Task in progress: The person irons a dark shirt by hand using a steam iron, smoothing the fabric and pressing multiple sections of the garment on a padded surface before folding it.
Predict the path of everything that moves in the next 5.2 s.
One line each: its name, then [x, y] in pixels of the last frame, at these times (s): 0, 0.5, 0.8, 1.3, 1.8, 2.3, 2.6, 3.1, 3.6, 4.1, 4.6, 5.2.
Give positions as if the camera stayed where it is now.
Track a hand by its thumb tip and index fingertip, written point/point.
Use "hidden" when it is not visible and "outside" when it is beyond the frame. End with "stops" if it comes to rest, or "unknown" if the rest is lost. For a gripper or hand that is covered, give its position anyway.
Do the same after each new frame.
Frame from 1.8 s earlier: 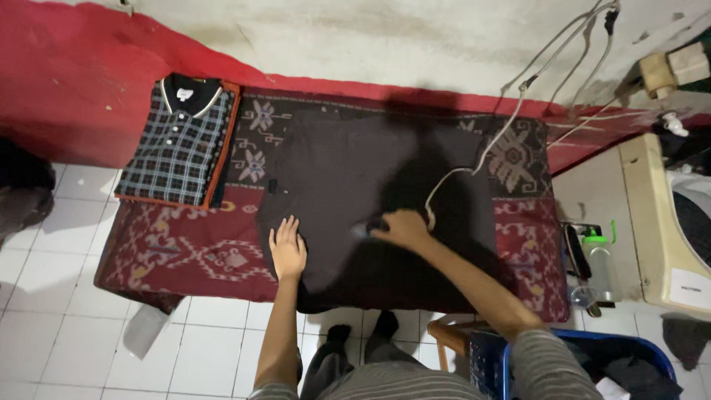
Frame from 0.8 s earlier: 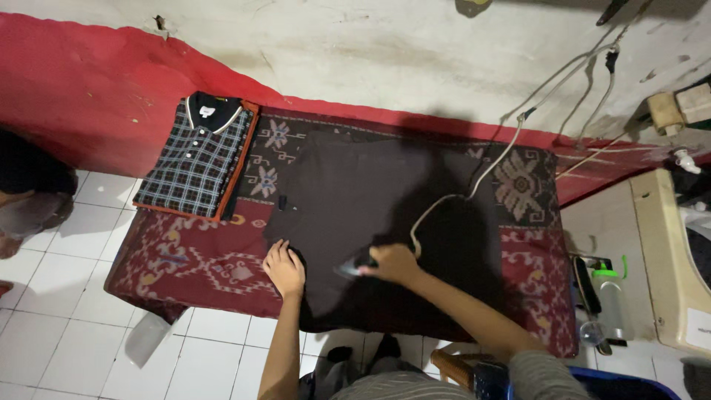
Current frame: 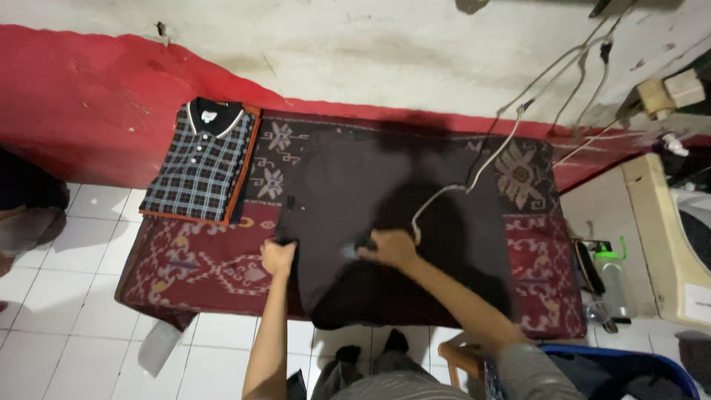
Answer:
black corded iron: [375, 249] [362, 259] [361, 218] [347, 236] [323, 219] [328, 208] [382, 227] [311, 235] [370, 242] [345, 255] [327, 241] [345, 267]
dark brown long-sleeved shirt: [394, 228] [396, 228] [389, 225] [387, 224] [381, 221] [384, 218] [386, 230] [387, 227] stops
left hand: [295, 240]/[273, 239] [286, 245]/[273, 242] [279, 247]/[276, 250] [277, 247]/[272, 249] [275, 247]/[271, 249] [274, 245]/[271, 248] [278, 247]/[273, 248] [282, 265]/[280, 274] [285, 267]/[283, 274] [292, 269]/[289, 275] [288, 276]/[290, 281] [296, 286]/[289, 286]
right hand: [360, 253]/[380, 244] [351, 263]/[368, 253] [344, 218]/[366, 213] [331, 242]/[354, 235] [311, 221]/[328, 211] [314, 210]/[333, 202] [368, 221]/[389, 218] [297, 235]/[315, 223] [354, 236]/[374, 229] [331, 257]/[349, 244] [310, 240]/[329, 232] [332, 267]/[350, 255]

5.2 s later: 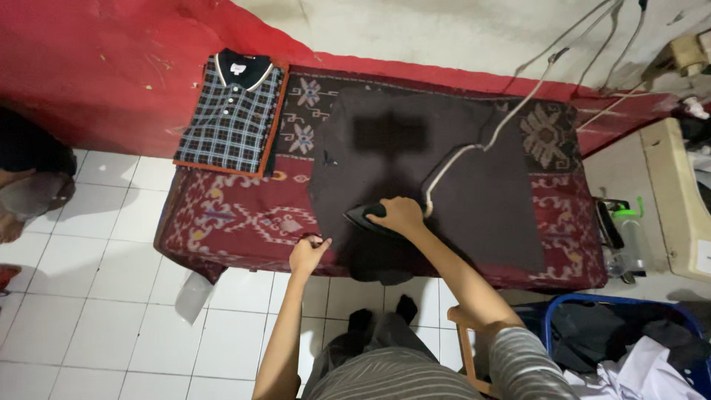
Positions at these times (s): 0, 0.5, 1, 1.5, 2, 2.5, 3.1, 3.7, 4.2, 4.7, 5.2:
black corded iron: [380, 219] [337, 194] [339, 193] [361, 201] [423, 204] [491, 187] [538, 173] [572, 163] [563, 160] stops
left hand: [330, 240]/[321, 241] [284, 231]/[272, 214] [280, 228]/[273, 212] [280, 229]/[274, 213] [280, 220]/[273, 209] [390, 194]/[392, 186] [427, 174]/[428, 167] [417, 176]/[418, 170] [362, 191]/[346, 182] [325, 203]/[309, 206] [316, 219]/[305, 223]
right hand: [369, 218]/[383, 208] [324, 198]/[340, 187] [327, 194]/[345, 183] [347, 205]/[364, 194] [407, 210]/[420, 200] [475, 182]/[491, 183] [519, 159]/[538, 159] [559, 169]/[560, 169] [534, 195]/[565, 195] [527, 222]/[538, 227] [541, 242]/[551, 245]

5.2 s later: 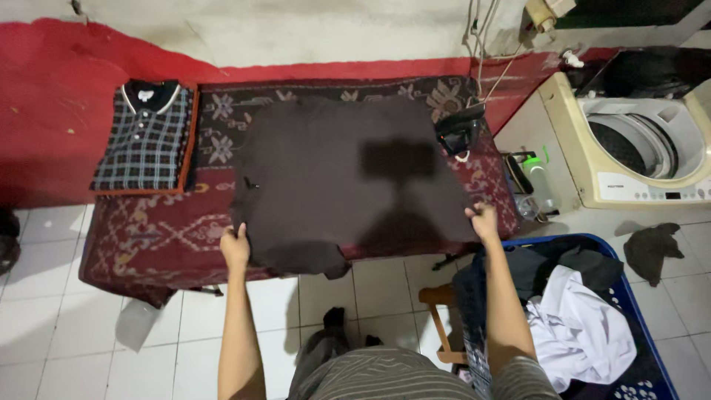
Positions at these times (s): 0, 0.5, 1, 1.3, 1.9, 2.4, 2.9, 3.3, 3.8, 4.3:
dark brown long-sleeved shirt: [350, 181] [347, 182] [349, 187] [348, 186] [350, 198] [346, 199] [350, 208] [347, 203] [351, 197] [351, 197]
left hand: [244, 221]/[236, 228] [252, 223]/[233, 232] [255, 230]/[234, 234] [267, 213]/[242, 204] [320, 167]/[313, 147] [318, 167]/[310, 148] [327, 152]/[333, 134] [325, 148]/[319, 141] [347, 167]/[340, 147] [287, 173]/[261, 161]
right hand: [463, 206]/[472, 207] [449, 208]/[465, 210] [457, 216]/[465, 209] [435, 193]/[446, 183] [354, 129]/[365, 116] [341, 102]/[338, 93] [383, 145]/[373, 136] [400, 128]/[403, 130] [352, 164]/[352, 144] [360, 172]/[364, 153]

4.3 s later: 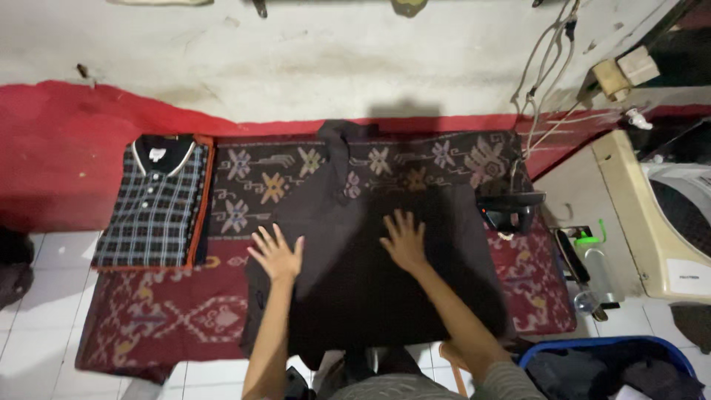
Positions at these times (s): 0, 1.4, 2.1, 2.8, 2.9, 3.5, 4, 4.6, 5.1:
black corded iron: [510, 211] [508, 200] [447, 254] [460, 254] [456, 243] [463, 261] [454, 302] [458, 314] [482, 280]
left hand: [300, 238]/[272, 224] [350, 266]/[341, 244] [328, 288]/[325, 273] [331, 288]/[327, 272] stops
right hand: [382, 240]/[388, 217] [491, 202]/[502, 199] [430, 245]/[445, 235] [439, 246]/[458, 239] [439, 231]/[456, 224] [445, 250]/[460, 238] [441, 305]/[451, 284] [443, 308]/[458, 295] [465, 260]/[483, 257]

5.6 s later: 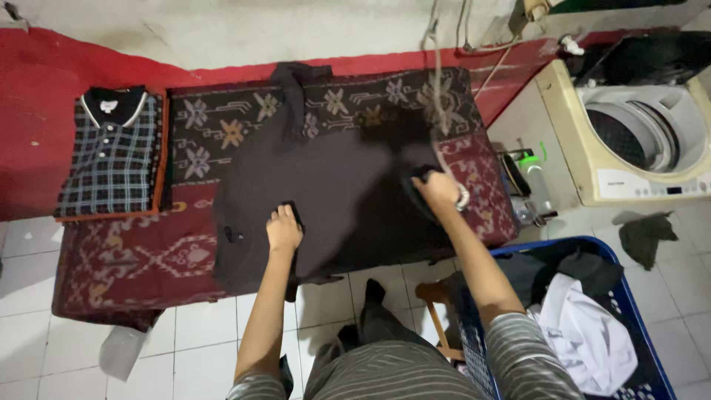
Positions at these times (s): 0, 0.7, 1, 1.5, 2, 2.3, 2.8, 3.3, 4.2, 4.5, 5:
black corded iron: [425, 193] [400, 186] [437, 174] [366, 173] [374, 198] [370, 179] [392, 188] [401, 211] [416, 192] [416, 177] [416, 177]
left hand: [297, 224]/[286, 208] [322, 196]/[315, 181] [318, 197]/[315, 183] [315, 197]/[305, 183] [314, 198]/[304, 183] [314, 199]/[304, 185] [316, 200]/[306, 185] [316, 198]/[304, 183] [314, 174]/[307, 162] [337, 153]/[331, 142] [347, 146]/[340, 144]
right hand: [413, 181]/[430, 182] [385, 173]/[401, 170] [424, 157]/[440, 160] [351, 158]/[367, 159] [361, 187]/[379, 179] [357, 167]/[374, 169] [377, 179]/[396, 177] [393, 217]/[404, 205] [409, 196]/[416, 181] [401, 137]/[411, 141] [412, 125]/[411, 122]

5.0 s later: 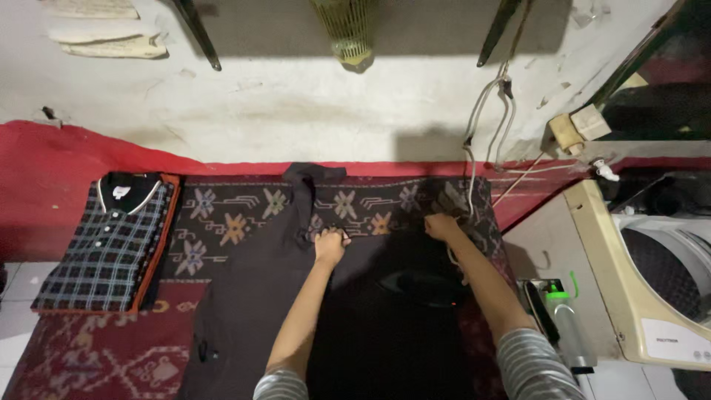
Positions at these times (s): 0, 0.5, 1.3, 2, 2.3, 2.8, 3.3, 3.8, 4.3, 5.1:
black corded iron: [422, 287] [414, 283] [416, 247] [380, 249] [421, 242] [348, 254] [373, 248] [334, 251] [388, 249] [375, 283]
left hand: [350, 239]/[344, 236] [376, 251]/[382, 234] [319, 244]/[310, 241] [310, 242]/[300, 240] [301, 245]/[293, 239] [298, 239]/[291, 235] [292, 237]/[285, 233] [259, 260]/[257, 258] [278, 285]/[273, 268] [278, 284]/[271, 268]
right hand: [423, 226]/[423, 223] [398, 284]/[416, 277] [398, 239]/[414, 241] [366, 238]/[382, 241] [403, 230]/[419, 233] [328, 248]/[345, 247] [361, 240]/[377, 243] [321, 238]/[336, 238] [370, 236]/[383, 240] [360, 270]/[377, 275]

